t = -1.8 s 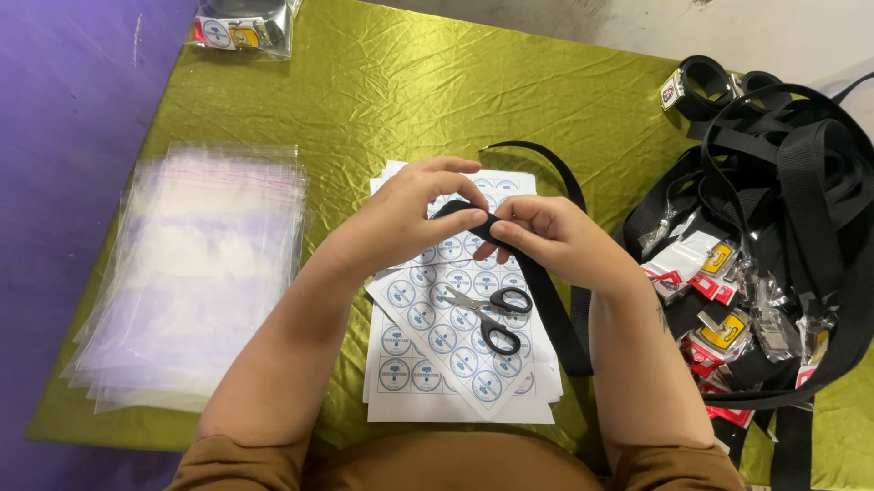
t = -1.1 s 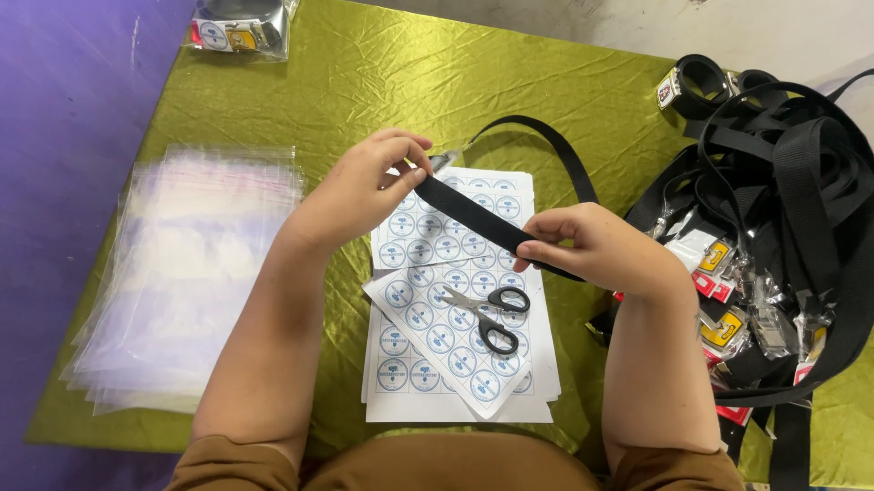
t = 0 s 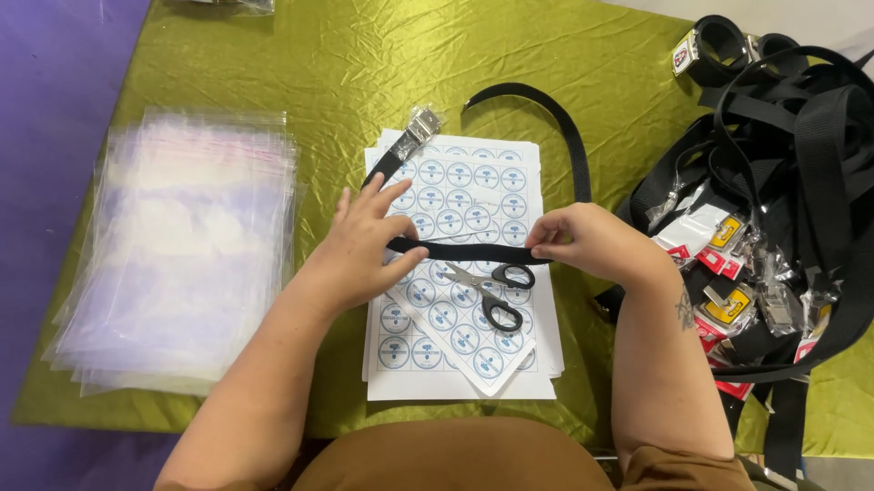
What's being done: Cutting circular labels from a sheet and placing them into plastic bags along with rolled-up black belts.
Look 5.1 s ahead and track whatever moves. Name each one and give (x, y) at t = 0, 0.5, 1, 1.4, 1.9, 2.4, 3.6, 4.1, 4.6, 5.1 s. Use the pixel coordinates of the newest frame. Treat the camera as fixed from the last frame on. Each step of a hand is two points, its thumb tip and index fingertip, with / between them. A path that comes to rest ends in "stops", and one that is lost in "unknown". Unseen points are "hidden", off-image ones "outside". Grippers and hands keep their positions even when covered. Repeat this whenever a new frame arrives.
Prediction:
black belt with metal buckle: (478, 252) (477, 259) (488, 262) (490, 254) (482, 263) (479, 268) (489, 249) (454, 212) (458, 213) (478, 214)
left hand: (424, 253)/(412, 246) (439, 255)/(438, 254) (441, 257)/(444, 254) (443, 250)/(447, 243) (436, 257)/(440, 253) (424, 267)/(429, 244) (432, 254)/(436, 245) (434, 251)/(435, 246) (433, 250)/(435, 244) (423, 249)/(418, 247)
right hand: (535, 255)/(530, 253) (525, 220)/(503, 209) (576, 199)/(590, 168) (514, 159)/(504, 128) (474, 121)/(477, 118) (480, 112)/(474, 92) (560, 180)/(554, 178) (505, 198)/(498, 200) (505, 201)/(509, 173) (536, 194)/(538, 155)

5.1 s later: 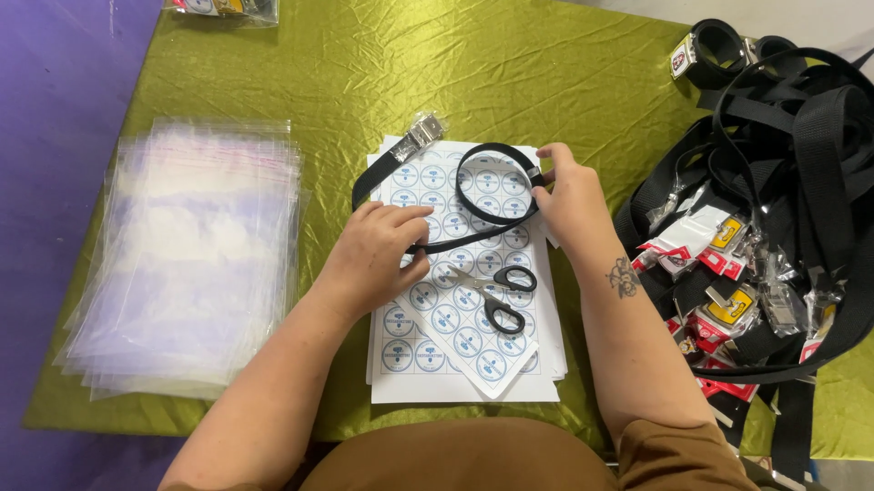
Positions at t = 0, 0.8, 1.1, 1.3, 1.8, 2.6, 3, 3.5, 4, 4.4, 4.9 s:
black belt with metal buckle: (481, 215) (466, 227) (465, 216) (479, 197) (497, 186) (501, 179) (501, 179) (468, 203) (451, 214) (455, 199) (446, 204)
cut sheet of round blue labels: (462, 310) (462, 310) (462, 310) (462, 310) (462, 310) (466, 305) (470, 274) (473, 284) stops
black-handled scissors: (493, 292) (493, 292) (493, 292) (493, 292) (493, 292) (523, 280) (524, 268) stops
left hand: (426, 251)/(422, 249) (449, 249)/(451, 239) (444, 245)/(445, 215) (437, 247)/(435, 243) (434, 259)/(439, 254) (493, 309)/(502, 254) (477, 287)/(461, 237) (425, 217)/(406, 178) (412, 216)/(402, 175) (413, 215)/(410, 173) (395, 182)/(399, 178)
right hand: (538, 196)/(540, 158) (479, 213)/(467, 209) (459, 261)/(450, 237) (493, 214)/(478, 201) (516, 200)/(501, 186) (521, 195)/(508, 181) (521, 196)/(506, 181) (500, 235)/(486, 231) (489, 222)/(481, 226) (456, 242)/(457, 231) (463, 257)/(459, 246)

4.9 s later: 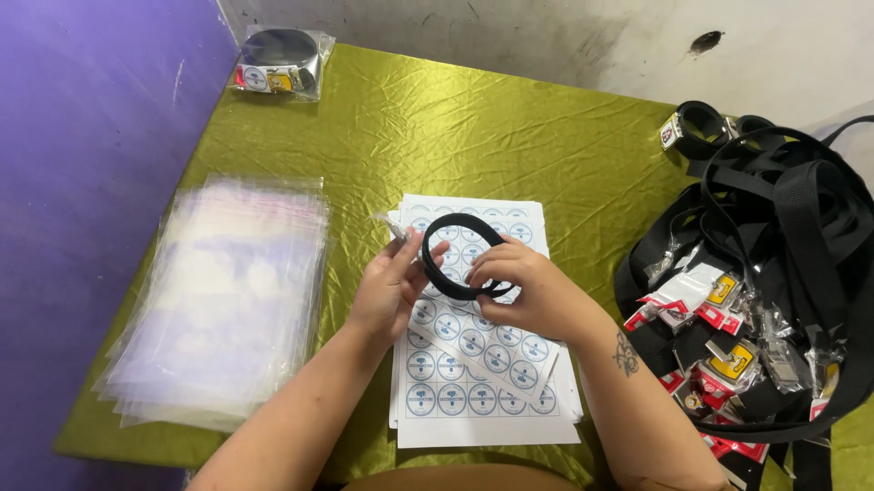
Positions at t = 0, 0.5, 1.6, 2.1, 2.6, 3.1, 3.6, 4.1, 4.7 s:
black belt with metal buckle: (462, 255) (456, 239) (507, 278) (473, 260) (466, 250) (472, 253) (466, 255) (460, 256) (459, 264)
left hand: (417, 235)/(419, 231) (424, 243)/(420, 220) (449, 258)/(446, 242) (437, 250)/(432, 228) (424, 241)/(426, 229) (432, 251)/(443, 252) (434, 251)/(437, 247) (425, 243)/(428, 243) (418, 242)/(428, 247)
right hand: (477, 303)/(473, 293) (476, 252)/(509, 208) (533, 247)/(513, 230) (488, 263)/(487, 221) (493, 254)/(481, 225) (495, 251)/(492, 229) (466, 285)/(460, 272) (476, 291)/(473, 282) (484, 294)/(485, 292)

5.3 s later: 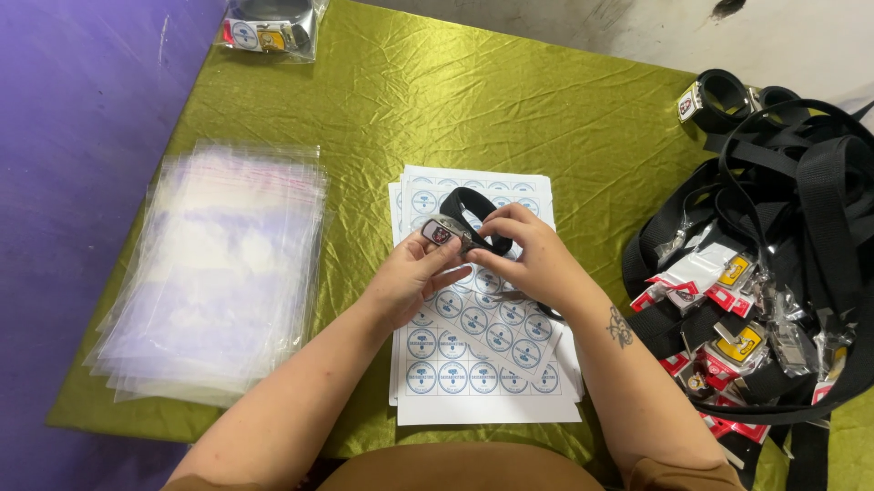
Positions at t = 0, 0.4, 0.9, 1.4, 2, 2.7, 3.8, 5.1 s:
black belt with metal buckle: (470, 224) (479, 226) (476, 226) (476, 219) (479, 228) (480, 196) (519, 213) (547, 200)
clear plastic bag: hidden hidden hidden hidden hidden (223, 268) (285, 219) (422, 220)
left hand: (454, 242)/(457, 234) (455, 271)/(437, 181) (447, 269)/(454, 208) (454, 262)/(453, 222) (460, 247)/(450, 228) (440, 260)/(429, 191) (292, 238)/(304, 203) (459, 227)/(477, 212)
right hand: (470, 253)/(480, 237) (490, 256)/(493, 248) (478, 273)/(480, 246) (485, 249)/(487, 241) (496, 256)/(498, 237) (502, 220)/(502, 208) (529, 242)/(535, 234) (551, 230)/(559, 225)

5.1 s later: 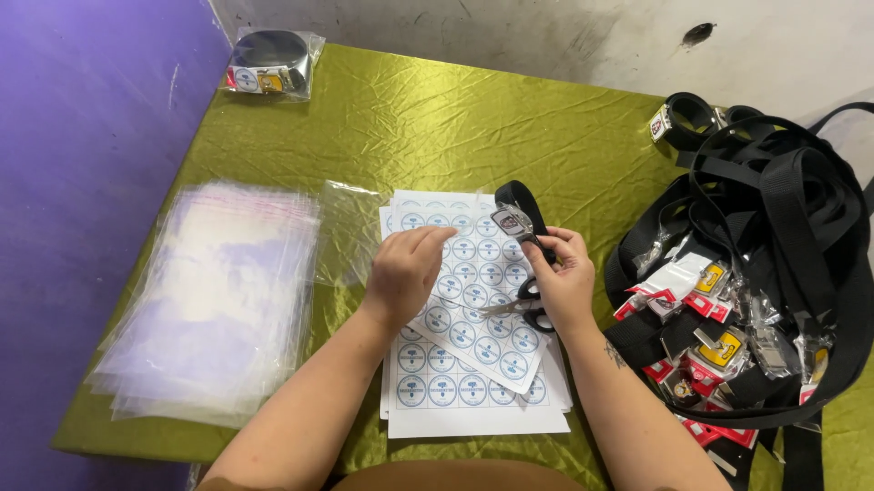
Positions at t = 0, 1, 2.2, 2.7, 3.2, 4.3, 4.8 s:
black belt with metal buckle: (520, 218) (522, 216) (518, 215) (504, 224) (489, 239) (482, 257) (507, 235)
clear plastic bag: (396, 239) (414, 214) (391, 196) (409, 186) (421, 191) (433, 202) (447, 206)
left hand: (437, 245)/(453, 231) (405, 240)/(426, 233) (417, 241)/(434, 227) (413, 233)/(428, 208) (432, 243)/(458, 215) (466, 265)/(493, 249) (405, 238)/(335, 200)
right hand: (525, 246)/(533, 241) (530, 241)/(530, 241) (524, 244)/(529, 241) (513, 252)/(518, 244) (496, 265)/(499, 254) (478, 276)/(487, 268) (513, 255)/(518, 240)

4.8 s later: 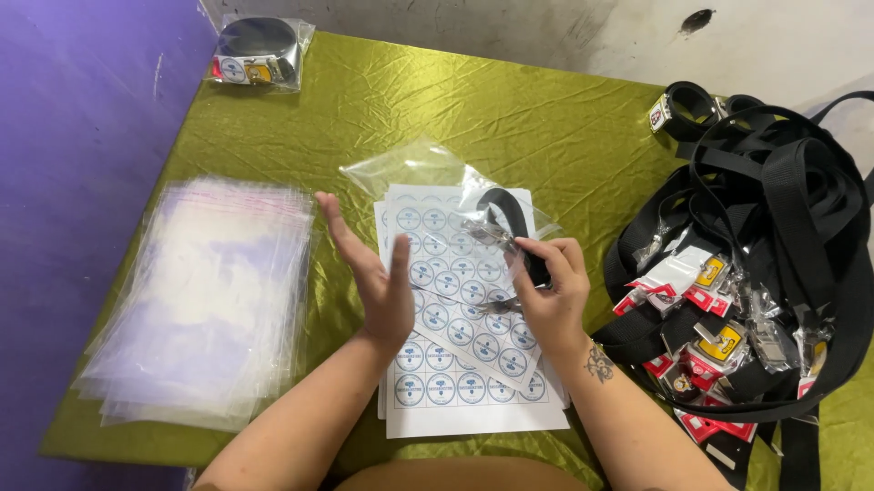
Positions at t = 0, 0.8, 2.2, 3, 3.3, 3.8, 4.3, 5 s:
black belt with metal buckle: (508, 232) (456, 241) (474, 232) (468, 248) stops
clear plastic bag: (448, 205) (408, 226) (435, 212) (454, 237) (444, 228) (482, 253) (474, 255) (475, 255)
left hand: (404, 238)/(331, 199) (365, 231)/(422, 205) (343, 234)/(421, 201) (392, 243)/(454, 215) (365, 235)/(438, 202) (405, 243)/(439, 212) (393, 238)/(438, 207) (387, 239)/(438, 207)
right hand: (515, 253)/(520, 238) (474, 291)/(503, 269) (486, 282)/(478, 271) (466, 297)/(473, 291) (468, 293)/(465, 284) (474, 293)/(477, 285) (468, 296)/(463, 284) (466, 297)/(463, 281)

